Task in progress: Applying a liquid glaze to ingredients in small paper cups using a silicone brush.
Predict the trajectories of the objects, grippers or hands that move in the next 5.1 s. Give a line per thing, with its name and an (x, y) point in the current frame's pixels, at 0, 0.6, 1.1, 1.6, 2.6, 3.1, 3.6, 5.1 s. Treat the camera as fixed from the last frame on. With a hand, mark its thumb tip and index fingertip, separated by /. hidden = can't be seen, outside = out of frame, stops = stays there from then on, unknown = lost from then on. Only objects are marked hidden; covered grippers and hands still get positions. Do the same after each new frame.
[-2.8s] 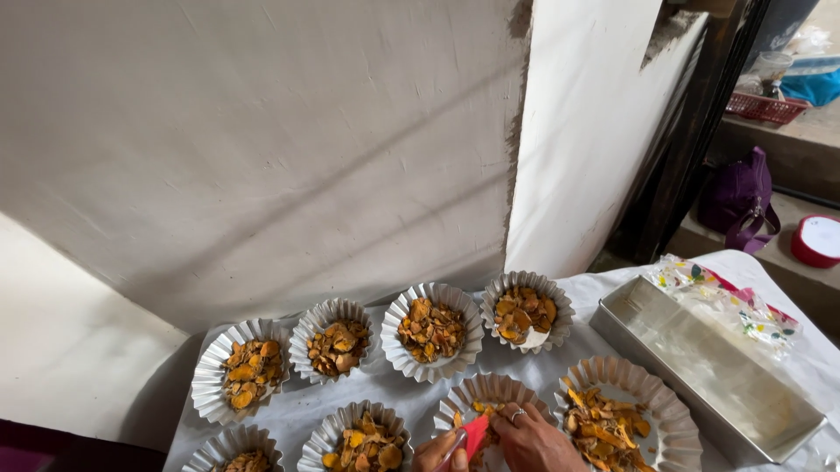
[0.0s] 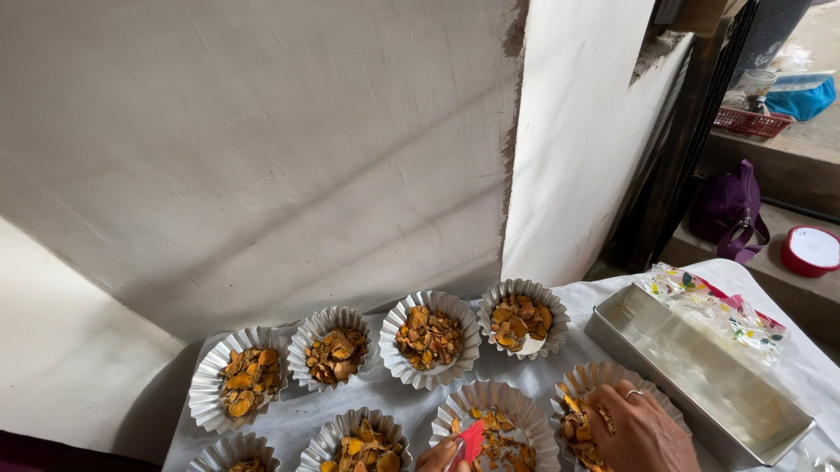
red silicone brush with clear handle: (463, 446) (448, 446) hidden hidden (459, 444) (457, 444) (451, 447) (444, 447)
left hand: (462, 456)/(452, 442) (446, 462)/(433, 447) unknown
right hand: (588, 411)/(595, 407) outside/(470, 437) (481, 454)/(482, 423) (497, 441)/(489, 430) (609, 430)/(597, 406) outside/(501, 440) (488, 450)/(492, 427) (490, 437)/(487, 434)

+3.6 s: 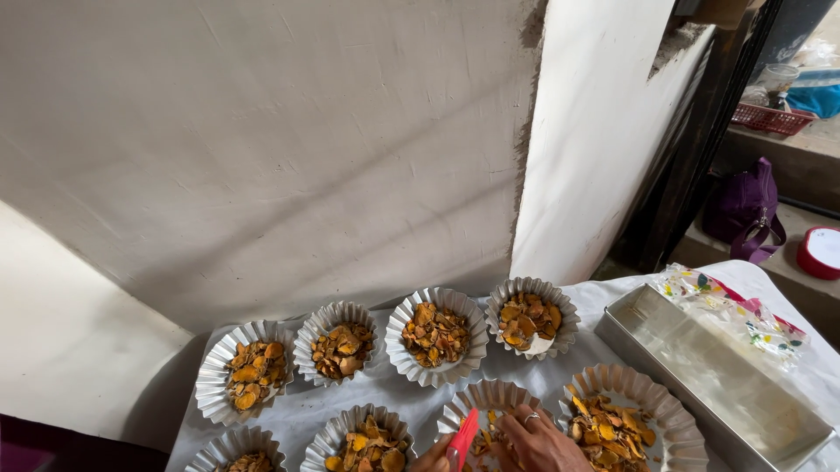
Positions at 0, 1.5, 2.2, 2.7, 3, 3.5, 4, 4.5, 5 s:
red silicone brush with clear handle: (458, 446) (450, 445) (470, 454) (449, 446) (444, 445) (431, 442) (436, 441) (442, 439) (446, 439)
left hand: (462, 463)/(446, 443) (458, 466)/(443, 446) (476, 462)/(464, 442) (458, 455)/(445, 438) (454, 451)/(441, 434) (445, 449)/(429, 427) (440, 453)/(424, 435) (445, 448)/(424, 431) (447, 448)/(429, 432)
right hand: (494, 449)/(499, 426) (498, 437)/(494, 435) (613, 436)/(602, 420) (523, 468)/(522, 436) (509, 467)/(510, 458) (476, 457)/(463, 431) (489, 455)/(484, 448) (499, 458)/(497, 440) (501, 447)/(504, 441)

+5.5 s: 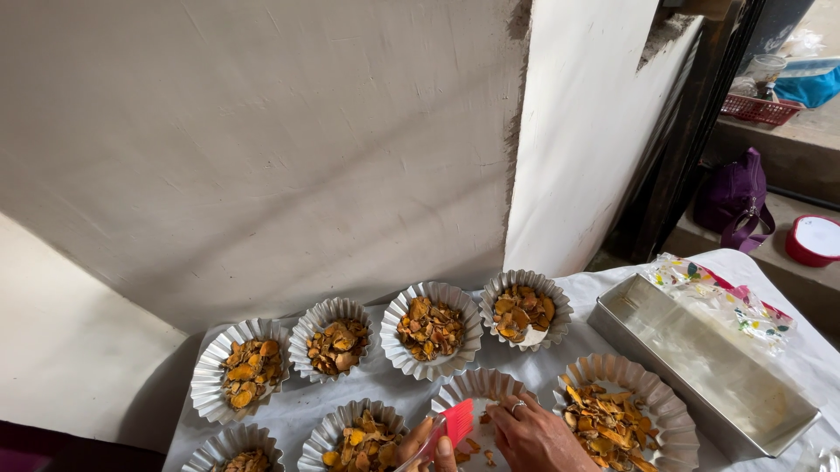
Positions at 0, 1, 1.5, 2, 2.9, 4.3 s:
red silicone brush with clear handle: (444, 431) (442, 428) (451, 430) (460, 433) (437, 429) (495, 448)
right hand: (496, 429)/(490, 409) (494, 434)/(495, 423) (483, 439)/(475, 428) (497, 422)/(488, 409) outside outside

